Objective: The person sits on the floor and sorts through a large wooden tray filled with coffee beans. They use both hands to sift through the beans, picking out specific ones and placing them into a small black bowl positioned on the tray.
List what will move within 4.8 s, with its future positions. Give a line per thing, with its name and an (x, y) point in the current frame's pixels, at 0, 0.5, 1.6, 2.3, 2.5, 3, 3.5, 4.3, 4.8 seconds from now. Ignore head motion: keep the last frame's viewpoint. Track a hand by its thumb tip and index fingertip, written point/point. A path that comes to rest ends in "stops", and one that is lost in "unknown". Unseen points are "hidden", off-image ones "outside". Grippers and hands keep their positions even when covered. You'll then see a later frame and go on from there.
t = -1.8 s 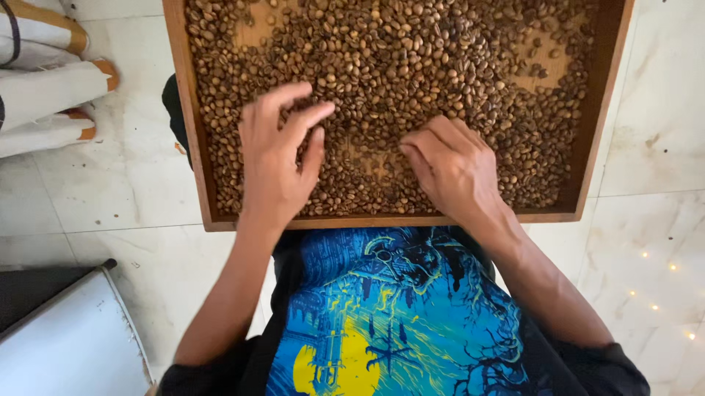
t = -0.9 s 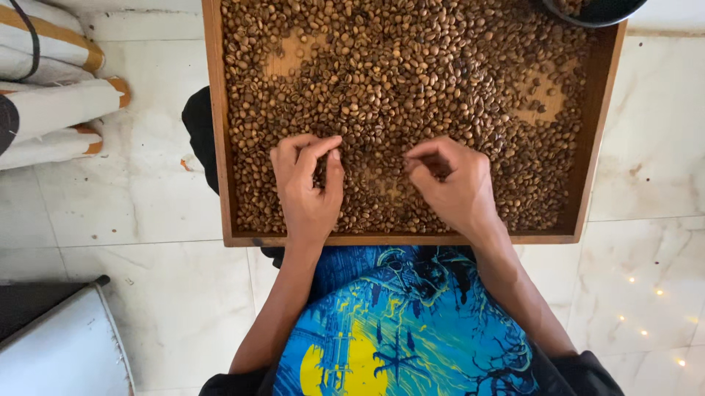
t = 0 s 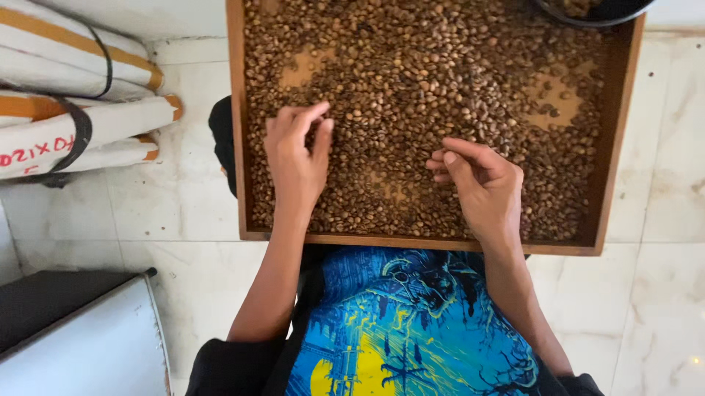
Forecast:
pile of roasted coffee beans: (413, 105) (413, 105) (413, 105) (413, 105) (413, 105) (408, 94) (409, 96) (409, 90) (424, 74)
few picked coffee beans: (443, 157) (432, 150) (398, 139) (603, 5) hidden hidden hidden hidden hidden
left hand: (326, 116)/(327, 103) (345, 115)/(338, 114) (343, 104)/(342, 102) outside (422, 90)/(422, 72) (369, 126)/(385, 120) (378, 129)/(381, 123) (377, 122)/(381, 109) (393, 112)/(389, 111)
right hand: (446, 153)/(443, 142) (434, 151)/(436, 134) (398, 141)/(397, 130) (605, 25)/outside (486, 91)/(503, 62) (466, 124)/(466, 108) (470, 132)/(460, 118) (463, 146)/(459, 142) (474, 139)/(478, 132)

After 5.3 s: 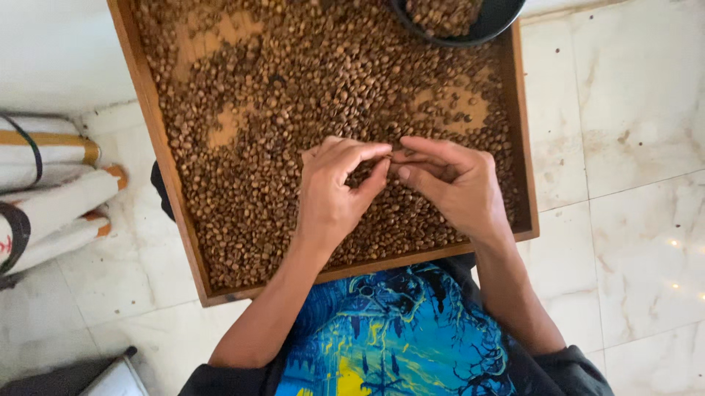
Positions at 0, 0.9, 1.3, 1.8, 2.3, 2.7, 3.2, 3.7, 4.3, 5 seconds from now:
pile of roasted coffee beans: (331, 116) (331, 116) (333, 137) (327, 142) (333, 141) (335, 137) (332, 137) (339, 140) (333, 146) (325, 142)
left hand: (390, 166)/(392, 150) (298, 147)/(298, 127) (313, 205)/(304, 178) (297, 193)/(298, 179) (300, 183)/(304, 174) (279, 184)/(281, 166) (312, 211)/(289, 167) (331, 182)/(326, 154) (300, 174)/(310, 148) (312, 236)/(309, 230)
right hand: (399, 174)/(402, 143) (363, 178)/(379, 121) (367, 147)/(353, 134) (373, 153)/(367, 146) (390, 162)/(389, 154) (319, 167)/(307, 152) (407, 142)/(411, 119) (356, 160)/(353, 146) (358, 172)/(350, 161) (323, 207)/(324, 198)

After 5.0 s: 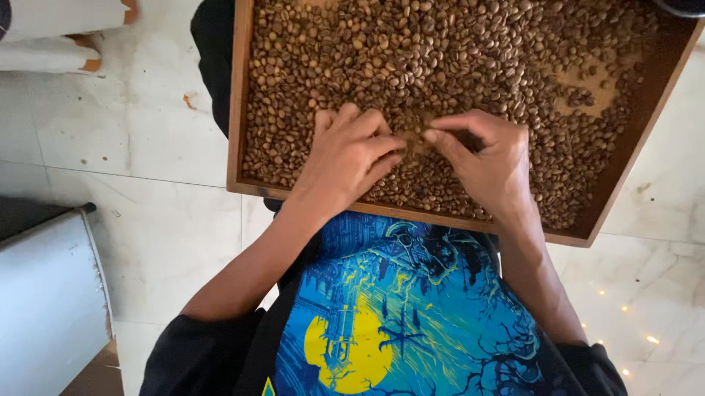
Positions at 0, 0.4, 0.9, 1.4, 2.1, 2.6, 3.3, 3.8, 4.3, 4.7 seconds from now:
pile of roasted coffee beans: (430, 66) (430, 66) (430, 66) (430, 66) (430, 66) (457, 54) (451, 36) (472, 27) (488, 25) (488, 25)
few picked coffee beans: (425, 130) (440, 144) (456, 139) outside hidden hidden hidden hidden hidden hidden
left hand: (405, 159)/(399, 151) (421, 147)/(401, 149) (439, 141)/(428, 148) outside (378, 37)/(383, 19) (399, 93)/(413, 72) (514, 134)/(527, 118) (497, 128)/(508, 125) (520, 112)/(507, 107) (531, 125)/(531, 104)
right hand: (429, 131)/(435, 121) (445, 149)/(440, 134) (464, 141)/(455, 132) outside (475, 82)/(476, 48) (441, 101)/(434, 88) (545, 134)/(557, 111) (545, 136)/(556, 106) (605, 135)/(615, 116) (610, 145)/(625, 117)

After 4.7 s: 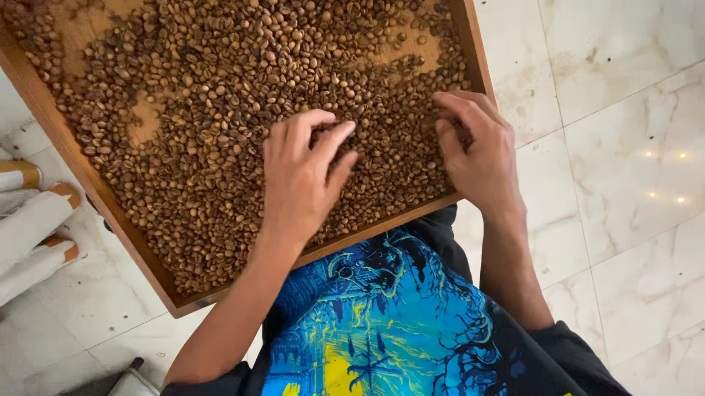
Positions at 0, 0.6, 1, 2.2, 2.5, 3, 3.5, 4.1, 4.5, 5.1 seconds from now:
pile of roasted coffee beans: (264, 99) (270, 99) (265, 101) (263, 99) (260, 94) (269, 95) (270, 101) (267, 105) (256, 104) (282, 104)
left hand: (356, 150)/(351, 129) (375, 203)/(364, 146) (350, 164)/(339, 137) (303, 152)/(298, 130) (302, 134)/(307, 124) (292, 124)/(295, 114) (231, 137)/(242, 125) (244, 171)/(241, 142) (127, 105)/(87, 65) (261, 82)/(228, 23)
right hand: (442, 121)/(435, 95) (416, 152)/(435, 119) (361, 148)/(364, 120) (349, 157)/(332, 146) (382, 108)/(369, 100) (350, 66)/(349, 56) (341, 118)/(332, 113) (307, 91)/(306, 51) (338, 56)/(329, 24) (270, 96)/(271, 35)

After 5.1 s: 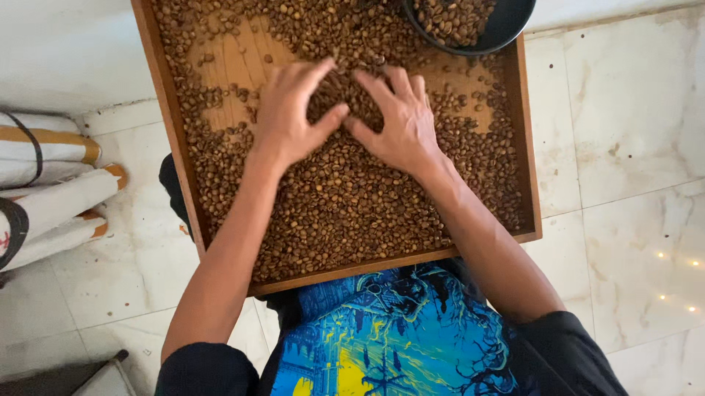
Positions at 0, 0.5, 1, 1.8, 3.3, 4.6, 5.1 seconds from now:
pile of roasted coffee beans: (352, 126) (359, 141) (358, 144) (356, 135) (361, 137) (355, 129) (355, 129)
left hand: (349, 104)/(333, 61) (357, 165)/(357, 152) (367, 164)/(341, 106) (324, 159)/(292, 101) (349, 172)/(342, 133) (428, 184)/(434, 161) (438, 185)/(446, 169)
right hand: (350, 117)/(361, 74) (381, 168)/(374, 149) (361, 175)/(362, 119) (396, 150)/(395, 102) (428, 143)/(427, 118) (463, 195)/(466, 184) (460, 192)/(465, 181)

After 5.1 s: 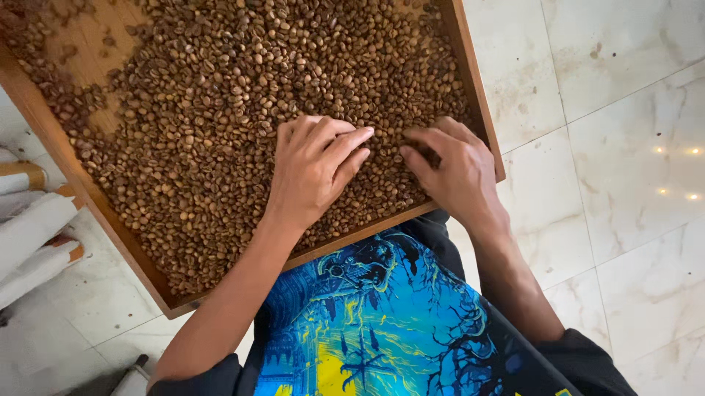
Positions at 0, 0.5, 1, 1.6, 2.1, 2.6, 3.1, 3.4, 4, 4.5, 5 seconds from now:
pile of roasted coffee beans: (270, 99) (270, 99) (270, 99) (270, 99) (270, 99) (270, 99) (270, 99) (264, 123) (253, 123) (279, 108) (270, 113)
few picked coffee beans: hidden hidden (435, 137) (448, 136) (444, 143) (430, 103) hidden hidden hidden hidden hidden
left hand: (368, 150)/(375, 128) (379, 152)/(380, 145) (386, 148)/(384, 138) (398, 156)/(401, 148) (424, 166)/(409, 166) (406, 103)/(401, 90) (241, 64)/(221, 39) (264, 148)/(260, 123) (240, 232)/(196, 173) (269, 185)/(265, 147) (267, 158)/(255, 137)
right hand: (404, 149)/(408, 134) (404, 149)/(403, 140) (432, 140)/(433, 142) (445, 140)/(446, 128) (450, 148)/(444, 133) (424, 111)/(422, 100) (398, 45)/(397, 26) (282, 151)/(276, 84) (324, 182)/(317, 117) (309, 147)/(284, 129) (306, 139)/(280, 109)

